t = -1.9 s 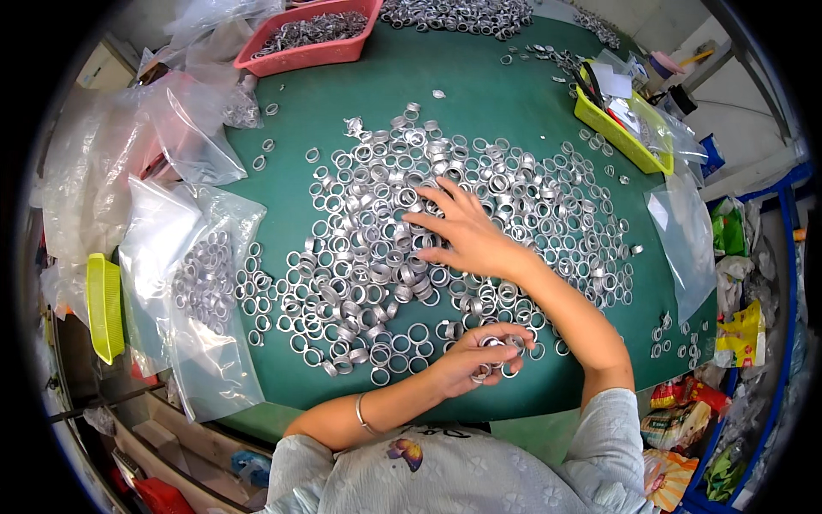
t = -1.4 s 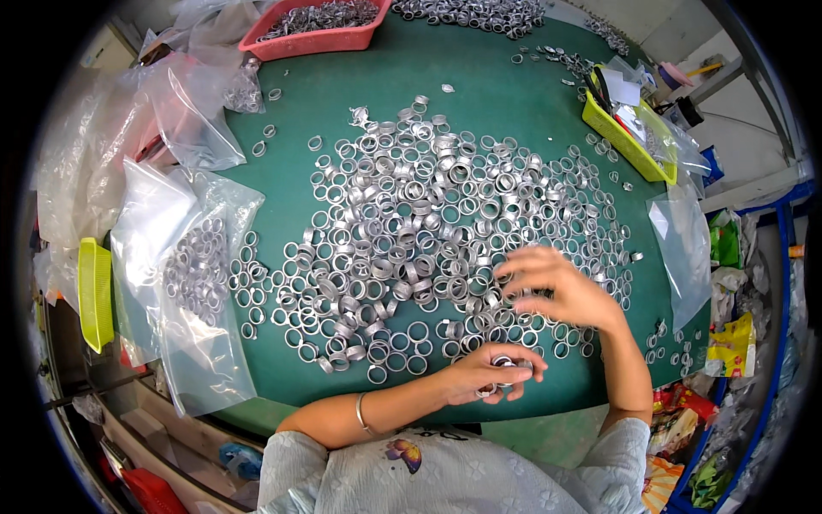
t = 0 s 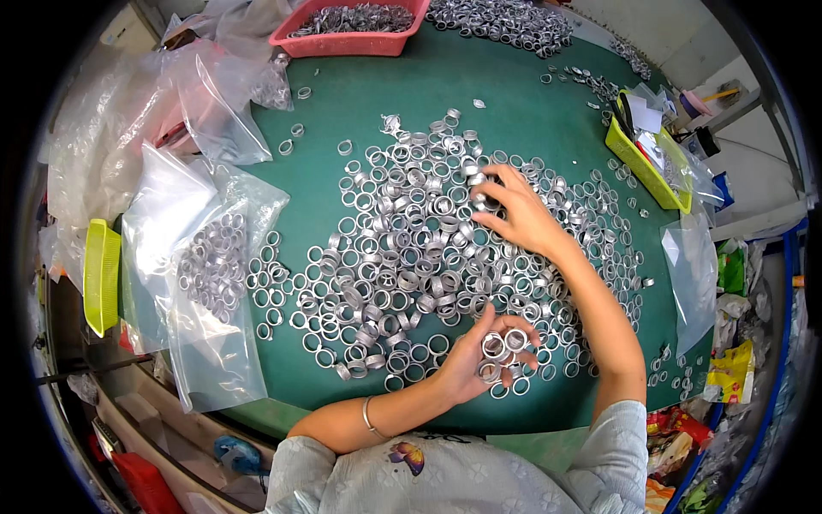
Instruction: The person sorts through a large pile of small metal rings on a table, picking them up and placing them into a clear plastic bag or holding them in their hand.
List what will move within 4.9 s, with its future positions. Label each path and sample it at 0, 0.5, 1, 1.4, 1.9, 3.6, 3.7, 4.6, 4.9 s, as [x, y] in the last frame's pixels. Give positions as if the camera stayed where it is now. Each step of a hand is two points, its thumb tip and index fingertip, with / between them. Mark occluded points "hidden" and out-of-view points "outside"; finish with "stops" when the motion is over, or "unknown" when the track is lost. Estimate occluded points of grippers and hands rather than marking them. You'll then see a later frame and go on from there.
handful of silver metal rings: [503, 356] [511, 370] [509, 375] [509, 377] [511, 381] [442, 386] [444, 385] [427, 363] [425, 356]
wide silver metal ring: hidden hidden hidden hidden hidden hidden hidden [479, 329] [465, 339]
left hand: [490, 303]/[527, 330] [517, 328]/[537, 356] [523, 335]/[535, 361] [526, 345]/[534, 369] [531, 351]/[537, 373] [472, 397]/[473, 399] [472, 395]/[473, 397] [453, 352]/[468, 345] [452, 350]/[459, 347]
right hand: [477, 220]/[478, 200] [445, 235]/[439, 195] [486, 211]/[483, 202] [429, 189]/[428, 155] [423, 204]/[417, 170] [421, 214]/[418, 206] [415, 204]/[412, 196] [483, 343]/[487, 335] [466, 356]/[470, 349]

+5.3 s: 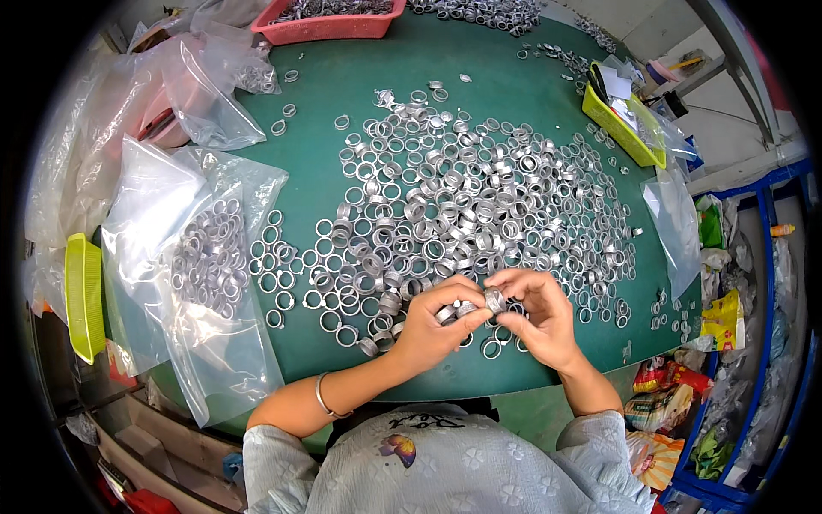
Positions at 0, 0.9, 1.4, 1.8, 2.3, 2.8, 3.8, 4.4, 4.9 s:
handful of silver metal rings: [455, 315] [451, 325] [453, 328] [445, 328] [459, 332] [455, 332] [449, 319] [450, 319] [476, 321]
wide silver metal ring: [495, 301] [594, 308] [578, 345] [632, 355] [666, 378] [640, 362] [593, 334] [662, 292] hidden
left hand: [486, 318]/[485, 311] [482, 328]/[486, 318] [483, 330]/[485, 322] [474, 328]/[476, 324] [484, 339]/[488, 333] [480, 335]/[481, 331] [476, 320]/[479, 318] [475, 323]/[477, 318] [496, 326]/[495, 322]
right hand: [492, 319]/[495, 303] [584, 321]/[603, 296] [572, 351]/[587, 340] [617, 361]/[635, 355] [655, 372]/[670, 366] [604, 336]/[616, 338] [584, 335]/[600, 335] [648, 301]/[653, 298] [471, 248]/[474, 222]

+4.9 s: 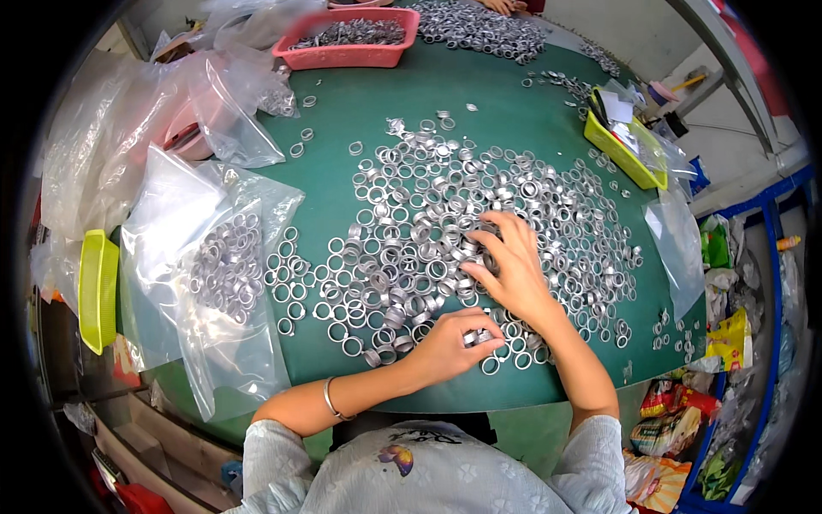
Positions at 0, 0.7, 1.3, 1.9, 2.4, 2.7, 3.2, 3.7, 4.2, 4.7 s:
handful of silver metal rings: [478, 338] [469, 338] [470, 337] [447, 320] [447, 327] [451, 325] [458, 333] [453, 329] [439, 310] [450, 316]
silver metal ring: hidden hidden hidden hidden hidden hidden hidden [383, 187] [435, 221] hidden
left hand: [496, 343]/[496, 339] [492, 342]/[491, 337] [493, 338]/[495, 332] [449, 292]/[473, 280] [453, 294]/[484, 301] [453, 290]/[483, 296] [467, 306]/[493, 304] [471, 306]/[486, 314] [445, 281]/[464, 281] [455, 290]/[470, 291]
right hand: [474, 269]/[478, 245] [443, 263]/[434, 232] [430, 222]/[438, 215] [448, 231]/[445, 211] [478, 264]/[469, 252] [429, 210]/[423, 195] [398, 207]/[390, 197] [394, 204]/[387, 202] [430, 216]/[426, 212] [413, 202]/[406, 192]

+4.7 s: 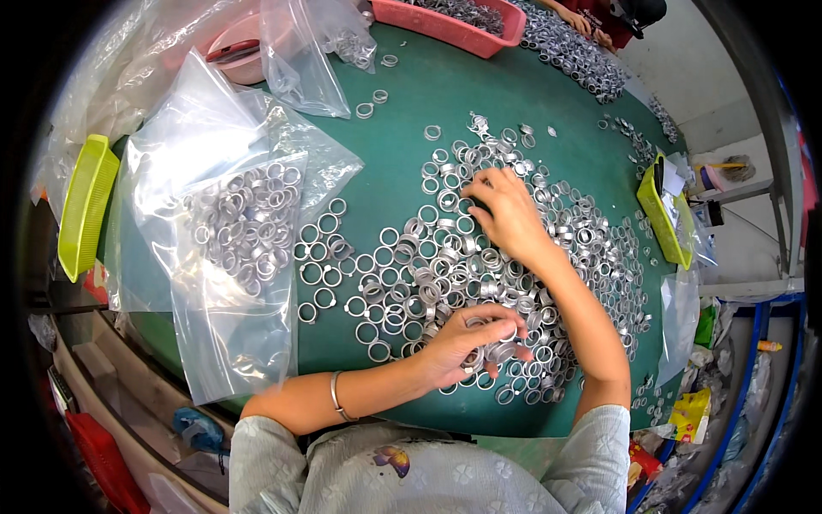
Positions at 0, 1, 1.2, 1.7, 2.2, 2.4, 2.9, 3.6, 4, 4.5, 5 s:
handful of silver metal rings: [493, 347] [501, 340] [495, 346] [492, 361] [493, 365] [493, 366] [494, 364] [492, 338] [492, 341] hidden hidden
left hand: [507, 324]/[518, 326] [515, 346]/[529, 319] [514, 334]/[530, 322] [518, 342]/[525, 357] [520, 346]/[523, 366] [519, 345]/[524, 366] [514, 333]/[523, 355] [503, 321]/[520, 313] [508, 322]/[523, 315] unknown
right hand: [475, 210]/[472, 198] [473, 203]/[473, 191] [485, 211]/[482, 195] [504, 291]/[498, 270] [481, 214]/[478, 194] [499, 215]/[493, 201] [468, 198]/[465, 194] [463, 167]/[463, 150] [441, 159]/[436, 142] [444, 153]/[444, 135] [430, 147]/[431, 132]

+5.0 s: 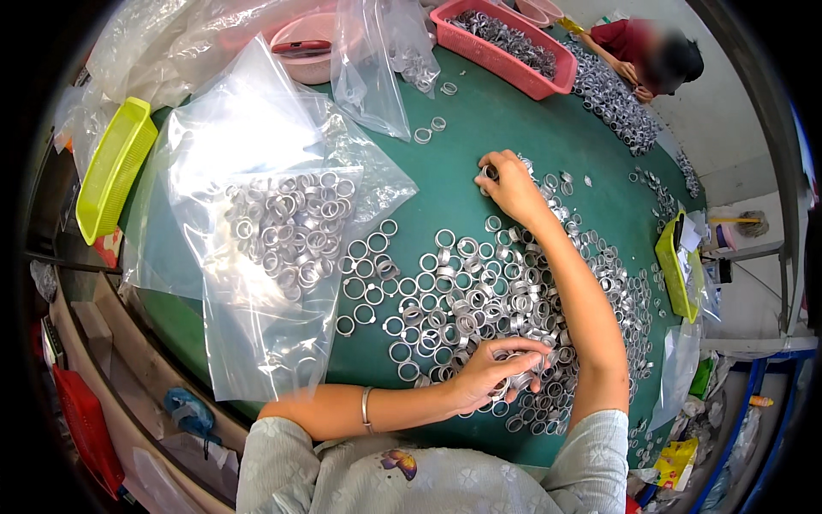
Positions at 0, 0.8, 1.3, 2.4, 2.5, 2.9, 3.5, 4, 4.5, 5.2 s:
handful of silver metal rings: hidden [523, 374] [521, 363] [500, 412] [499, 412] [486, 416] [475, 413] [464, 406] [466, 412] [468, 413]
small stack of silver metal rings: hidden hidden hidden hidden [528, 428] [524, 425] [535, 433] [516, 432] [491, 433] [488, 418]
right hand: [480, 181]/[483, 167] [446, 136]/[451, 118] [545, 217]/[523, 225] [540, 435]/[542, 414] [520, 436]/[533, 415] [515, 432]/[524, 418] [529, 443]/[532, 421] [500, 441]/[525, 415] [477, 441]/[490, 421] [477, 426]/[498, 406]

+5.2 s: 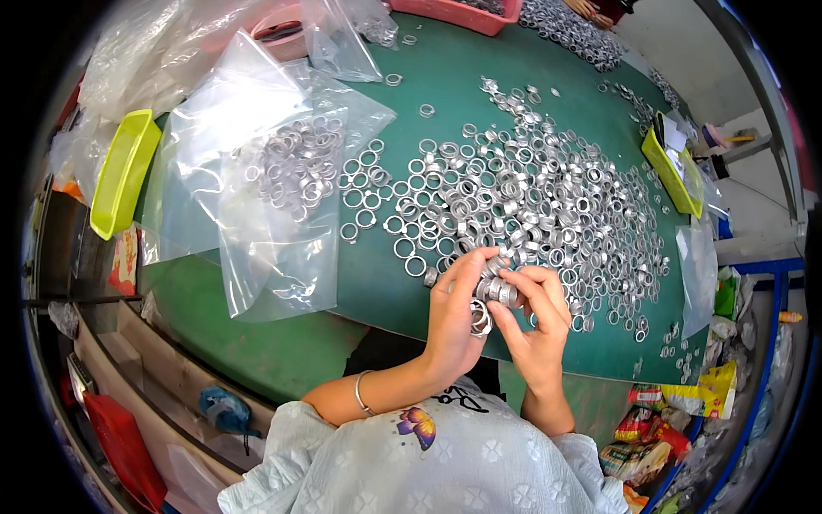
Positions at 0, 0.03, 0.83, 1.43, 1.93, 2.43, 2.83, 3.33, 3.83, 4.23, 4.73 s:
handful of silver metal rings: [483, 301] [482, 301] [476, 292] [422, 313] [283, 279] [291, 189] hidden hidden hidden hidden hidden
small stack of silver metal rings: [501, 292] [500, 291] [534, 274] hidden hidden hidden hidden hidden hidden hidden hidden
left hand: [470, 257]/[494, 252] [469, 257]/[494, 252] [464, 252]/[490, 250] [406, 275]/[430, 275] [254, 251]/[269, 238] [262, 245]/[254, 215] [418, 329]/[428, 304] [453, 273]/[474, 260] [478, 225]/[503, 207] [501, 221]/[514, 215] [508, 278]/[512, 252]
right hand: [492, 306]/[506, 274] [491, 306]/[504, 274] [553, 267]/[518, 258] [430, 321]/[428, 285] [425, 328]/[419, 308] [479, 317]/[481, 289] [504, 303]/[507, 260] [538, 285]/[544, 252] [569, 271]/[579, 250] [593, 279]/[600, 265] [576, 290]/[599, 265]

